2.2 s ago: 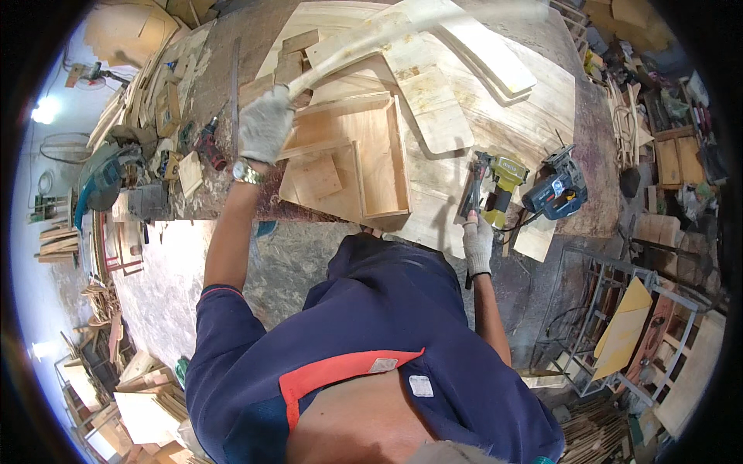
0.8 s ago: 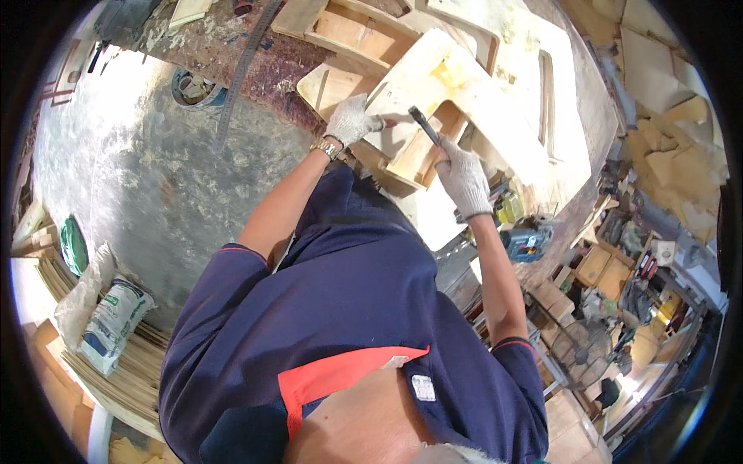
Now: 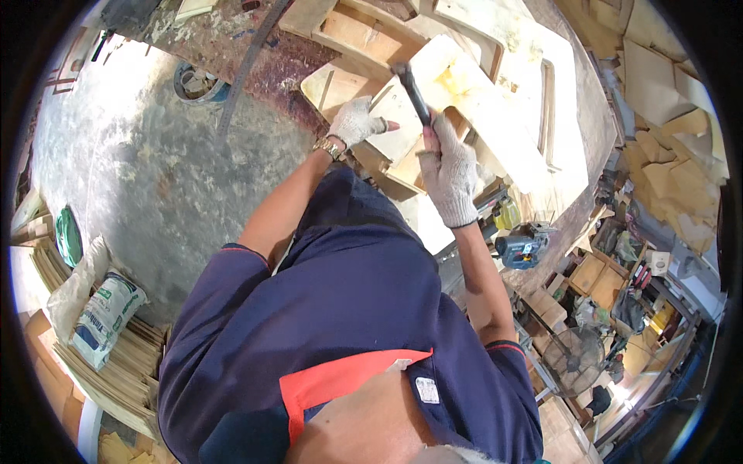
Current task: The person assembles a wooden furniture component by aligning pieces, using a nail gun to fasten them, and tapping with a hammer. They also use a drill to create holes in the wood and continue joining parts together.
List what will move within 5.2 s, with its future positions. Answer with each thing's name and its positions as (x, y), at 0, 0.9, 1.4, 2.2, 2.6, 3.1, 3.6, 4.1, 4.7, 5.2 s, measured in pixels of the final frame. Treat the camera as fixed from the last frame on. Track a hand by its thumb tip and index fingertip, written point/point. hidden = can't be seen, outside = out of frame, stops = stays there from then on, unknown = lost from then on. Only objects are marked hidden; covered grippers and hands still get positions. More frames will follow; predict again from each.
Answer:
L-shaped plywood panel: (455, 81) (454, 81) (455, 82) (504, 81) (463, 114) (456, 131) (472, 98) (475, 99) (479, 104) (482, 108)
claw hammer: (418, 102) (423, 128) (471, 180) (456, 203) stops
yellow-green nail gun: (502, 211) (502, 211) (502, 211) (489, 205) (488, 205) (513, 213) (540, 199) (539, 193) (515, 187) (516, 189)
left hand: (398, 129)/(378, 113) (394, 121)/(375, 107) (348, 120)/(361, 89) (500, 78)/(498, 57) (505, 49)/(475, 37) (441, 44)/(417, 52) (488, 93)/(455, 80) (487, 100)/(454, 86) (484, 94)/(453, 81) (477, 86)/(447, 73)
right hand: (431, 144)/(431, 127) (429, 146)/(432, 133) (451, 196)/(464, 184) (479, 208)/(489, 215) (478, 208)/(490, 215) (496, 214)/(501, 213) (502, 193)/(510, 178) (504, 182)/(509, 169) (485, 187)/(493, 170) (488, 189)/(492, 176)

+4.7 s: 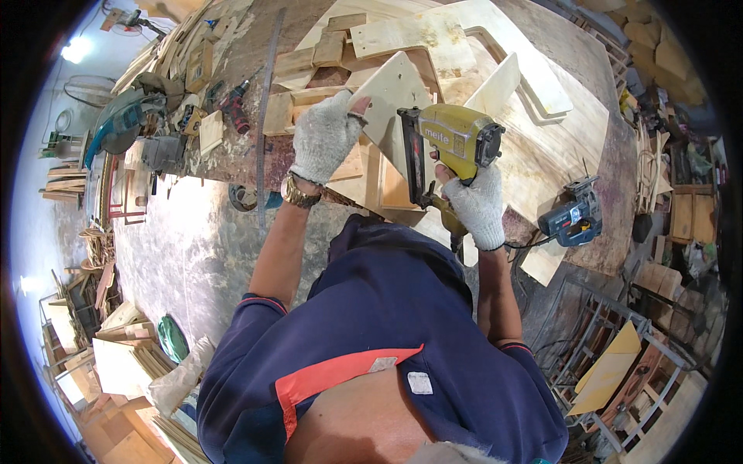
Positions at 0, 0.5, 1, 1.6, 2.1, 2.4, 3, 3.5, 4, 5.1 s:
L-shaped plywood panel: (389, 110) (394, 111) (426, 144) (419, 146) (439, 185) (439, 185) (388, 175) (316, 138) (316, 138) (379, 181)
yellow-green nail gun: (447, 151) (457, 153) (533, 158) (520, 166) stops
red and black cordless drill: (234, 108) (234, 108) (234, 108) (234, 108) (234, 108) (234, 108) (234, 108) (236, 117) (357, 184) (389, 162)
left hand: (369, 102)/(350, 110) (362, 100)/(346, 108) (367, 103)/(348, 108) (326, 90)/(330, 107) (334, 182)/(345, 191) (318, 199)/(324, 207) (248, 120)/(239, 136) (238, 126)/(246, 127) (331, 222)/(348, 218) (380, 205)/(379, 219)
right hand: (440, 171)/(442, 152) (448, 172)/(448, 158) (517, 175)/(535, 167) (464, 195)/(480, 178) (475, 220)/(474, 214) (481, 213)/(479, 208) (409, 218)/(410, 212) (350, 214)/(361, 207) (360, 190)/(369, 171) (392, 198)/(411, 179)

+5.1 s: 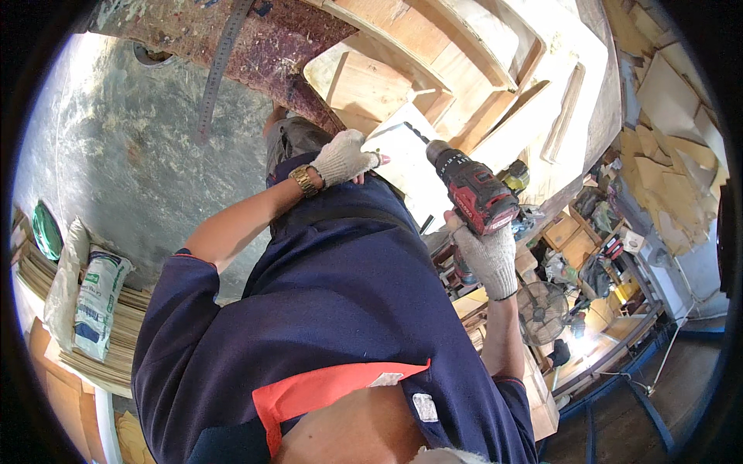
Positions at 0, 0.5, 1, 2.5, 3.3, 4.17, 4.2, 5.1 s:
L-shaped plywood panel: (435, 180) (434, 177) (437, 177) (435, 180) (428, 173) (447, 177) (447, 177) (452, 172)
red and black cordless drill: (470, 188) (472, 185) (477, 186) (471, 178) (459, 171) (444, 226) (444, 226) (442, 217)
left hand: (387, 160)/(370, 165) (389, 158)/(370, 165) (387, 162)/(373, 162) (386, 161)/(372, 160) (387, 158)/(367, 163) (379, 171)/(354, 162) (380, 170)/(354, 161) (380, 167)/(361, 158)
right hand: (446, 217)/(464, 197) (452, 213)/(464, 194) (460, 213)/(469, 194) (457, 213)/(469, 187) (444, 210)/(461, 188) (431, 263)/(446, 229) (433, 264)/(448, 229) (427, 253)/(445, 215)

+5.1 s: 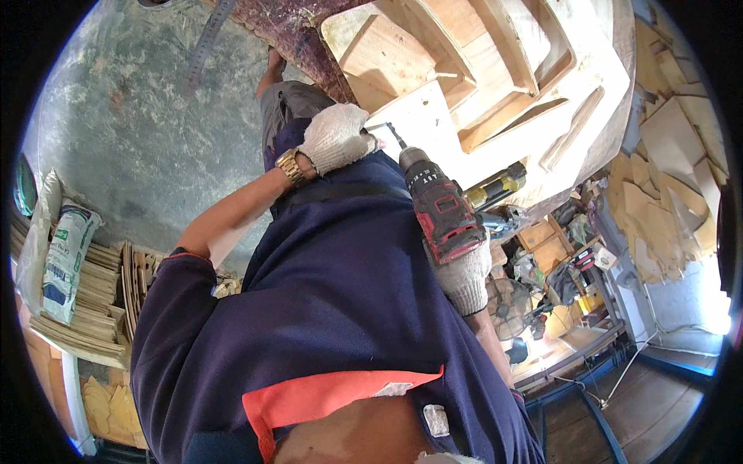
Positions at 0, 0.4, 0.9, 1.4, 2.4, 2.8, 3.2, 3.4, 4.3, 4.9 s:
L-shaped plywood panel: (459, 165) (457, 165) (455, 165) (455, 167) (460, 167) (492, 214) (492, 214) (492, 214) (529, 257) (432, 103)
red and black cordless drill: (441, 209) (441, 208) (439, 208) (438, 206) (463, 229) (373, 133) outside outside outside outside
left hand: (383, 145)/(362, 131) (382, 145)/(361, 135) (382, 146)/(358, 135) (381, 145)/(360, 133) (379, 133)/(353, 120) (379, 130)/(367, 97) outside unknown
right hand: (419, 243)/(443, 206) (418, 241)/(440, 207) (416, 234)/(433, 213) (415, 232)/(431, 216) (435, 248)/(458, 222) (400, 146)/(416, 117) (366, 140)/(412, 111) (354, 135)/(412, 109) (535, 325)/(533, 305) (498, 227)/(501, 208)

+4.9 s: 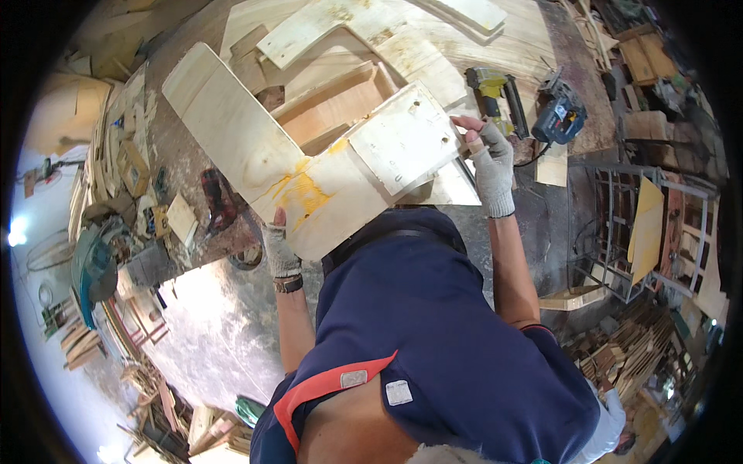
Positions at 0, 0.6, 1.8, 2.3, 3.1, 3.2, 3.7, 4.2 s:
L-shaped plywood panel: (302, 186) (292, 211) (301, 231) (312, 215) (322, 229) (335, 228) (344, 217) (331, 215)
left hand: (278, 208)/(277, 194) (269, 240)/(264, 223) (293, 266)/(264, 257) (299, 255)/(272, 248) (325, 262)/(295, 262) (335, 262)/(310, 263) (337, 252)/(320, 254) (315, 249)/(293, 244)
right hand: (467, 132)/(458, 120) (436, 124)/(434, 128) (411, 132)/(416, 121) (426, 123)/(427, 113) (407, 131)/(413, 127) (403, 131)/(409, 128) (406, 102)/(403, 99) (410, 128)/(407, 123)

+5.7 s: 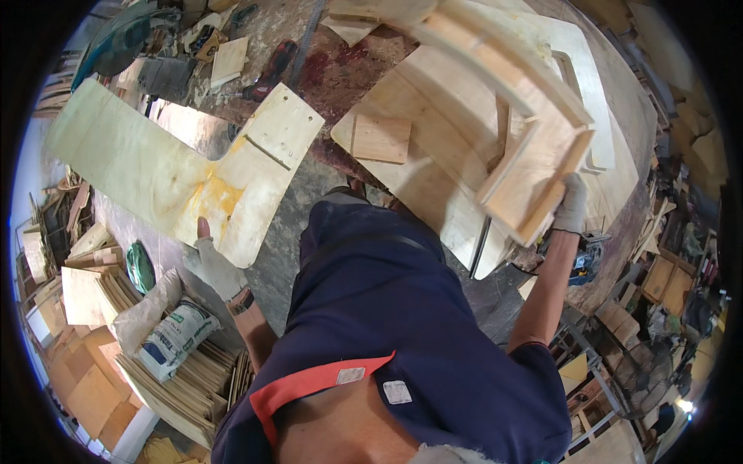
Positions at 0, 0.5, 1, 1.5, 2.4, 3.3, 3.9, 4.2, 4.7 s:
L-shaped plywood panel: (215, 191) (210, 178) (220, 158) (367, 176) (383, 165) stops
small square plywood block: (381, 138) (376, 139) (340, 44) stops
round translucent container: hidden hidden hidden hidden hidden (480, 166) (430, 298) (418, 273) (313, 81)
left hand: (201, 221)/(195, 214) (196, 205)/(184, 196) (202, 176)/(197, 167) (346, 170)/(350, 163) (416, 297)/(420, 282) (475, 178)/(477, 163) (420, 306)/(425, 295) (406, 291)/(401, 276) (332, 93)/(320, 82)
right hand: (562, 172)/(557, 165) (392, 163)/(396, 125) (384, 93)/(404, 71) (445, 274)/(445, 275) (379, 319)/(379, 319) (332, 286)/(332, 293) (357, 311)/(355, 308) (396, 325)/(396, 321) (479, 257)/(494, 256)

